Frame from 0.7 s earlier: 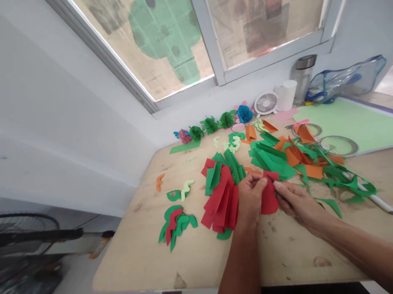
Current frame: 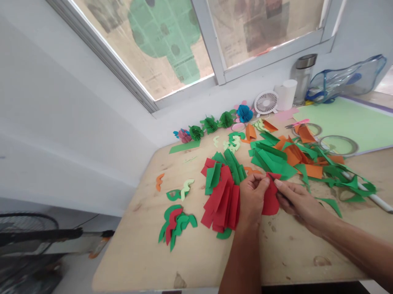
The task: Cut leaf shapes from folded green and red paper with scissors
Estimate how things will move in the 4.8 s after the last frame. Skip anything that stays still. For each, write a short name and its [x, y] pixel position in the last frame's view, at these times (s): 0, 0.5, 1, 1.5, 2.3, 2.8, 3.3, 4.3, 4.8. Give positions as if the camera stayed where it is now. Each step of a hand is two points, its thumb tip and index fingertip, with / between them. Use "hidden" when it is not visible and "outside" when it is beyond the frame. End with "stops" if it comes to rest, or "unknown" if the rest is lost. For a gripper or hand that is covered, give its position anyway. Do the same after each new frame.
folded red paper cutout: [271, 195] [271, 196] [272, 197] [272, 197] [267, 190] [268, 183] [264, 175] [257, 172] [259, 173]
small black thread snips: [279, 192] [279, 191] [279, 192] [280, 192] [281, 185] [287, 178] [285, 184] [282, 196] [282, 196]
left hand: [269, 178]/[267, 183] [269, 178]/[268, 182] [271, 180]/[269, 183] [272, 180]/[269, 184] [264, 174]/[261, 178] [266, 175]/[262, 182] [270, 177]/[272, 181] [261, 173]/[264, 177] [263, 173]/[266, 183]
right hand: [274, 180]/[285, 199] [274, 180]/[285, 199] [274, 180]/[286, 200] [274, 180]/[284, 198] [266, 189]/[279, 197] [273, 180]/[278, 188] unknown

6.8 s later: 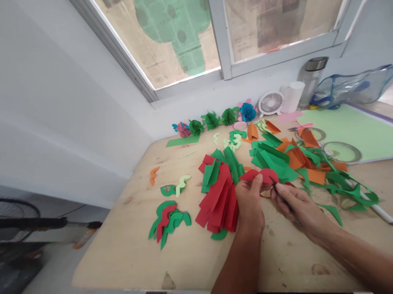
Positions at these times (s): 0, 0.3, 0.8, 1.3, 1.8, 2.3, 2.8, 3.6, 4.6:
folded red paper cutout: [261, 174] [261, 174] [262, 173] [263, 175] [262, 175] [261, 175] [255, 173] [273, 176] [269, 179]
small black thread snips: [278, 191] [278, 191] [277, 190] [277, 191] [275, 190] [275, 191] [277, 195] hidden [287, 195]
left hand: [263, 172]/[265, 178] [264, 172]/[266, 178] [263, 173]/[267, 177] [264, 174]/[268, 181] [264, 173]/[263, 178] [261, 173]/[259, 179] [254, 171]/[252, 175] [276, 178]/[270, 181] [269, 177]/[263, 182]

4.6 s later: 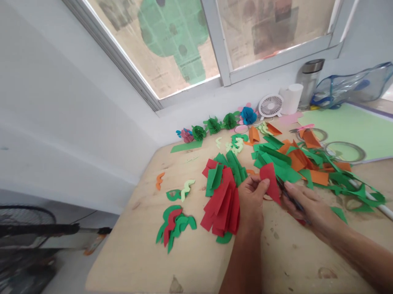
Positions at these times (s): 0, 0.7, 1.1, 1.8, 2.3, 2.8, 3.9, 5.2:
small black thread snips: [289, 196] [285, 198] [285, 197] [284, 196] [284, 196] [283, 196] stops

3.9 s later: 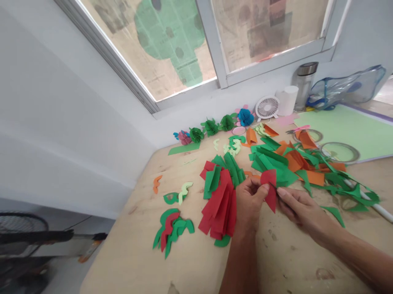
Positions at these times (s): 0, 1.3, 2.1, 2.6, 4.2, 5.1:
small black thread snips: [278, 194] [278, 196] [280, 196] [283, 202] [284, 200] [284, 197]

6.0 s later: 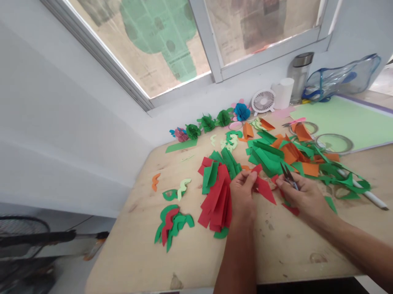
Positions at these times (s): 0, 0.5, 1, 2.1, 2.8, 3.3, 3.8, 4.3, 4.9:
folded red paper cutout: [262, 185] [270, 188] [275, 191] [270, 174] [266, 171] [254, 170] [257, 171] stops
small black thread snips: [289, 178] [284, 173] [288, 174] [292, 173] [293, 174] [278, 195] [278, 193] [278, 191] [277, 189]
left hand: [260, 172]/[256, 178] [264, 173]/[259, 178] [270, 177]/[264, 179] [266, 176]/[260, 178] [267, 173]/[269, 176] [255, 172]/[257, 173] [260, 172]/[265, 176] stops
right hand: [274, 179]/[280, 188] [278, 175]/[274, 181] [276, 179]/[277, 184] [279, 174]/[283, 183] [278, 175]/[286, 185] [273, 183]/[272, 200] [272, 178]/[275, 201] [271, 177]/[282, 204] [272, 178]/[279, 201]

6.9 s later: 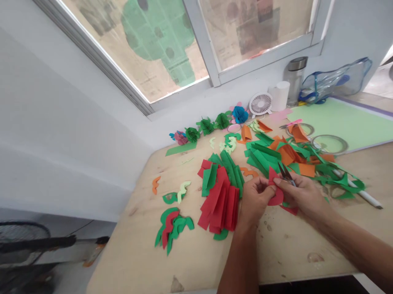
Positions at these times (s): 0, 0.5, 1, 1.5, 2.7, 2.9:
folded red paper cutout: [276, 189] [281, 178] [270, 174] [268, 176] [257, 168] [259, 167]
small black thread snips: [287, 176] [299, 168] [295, 173] [294, 173] [284, 191] [277, 187]
left hand: [279, 184]/[273, 190] [276, 180]/[272, 180] [266, 178]/[263, 180] [260, 175]/[256, 179] [256, 175]/[250, 175] [255, 174]/[252, 172]
right hand: [274, 177]/[278, 184] [282, 170]/[292, 185] [278, 174]/[290, 186] [278, 173]/[284, 182] [278, 175]/[275, 192] [271, 178]/[274, 197]

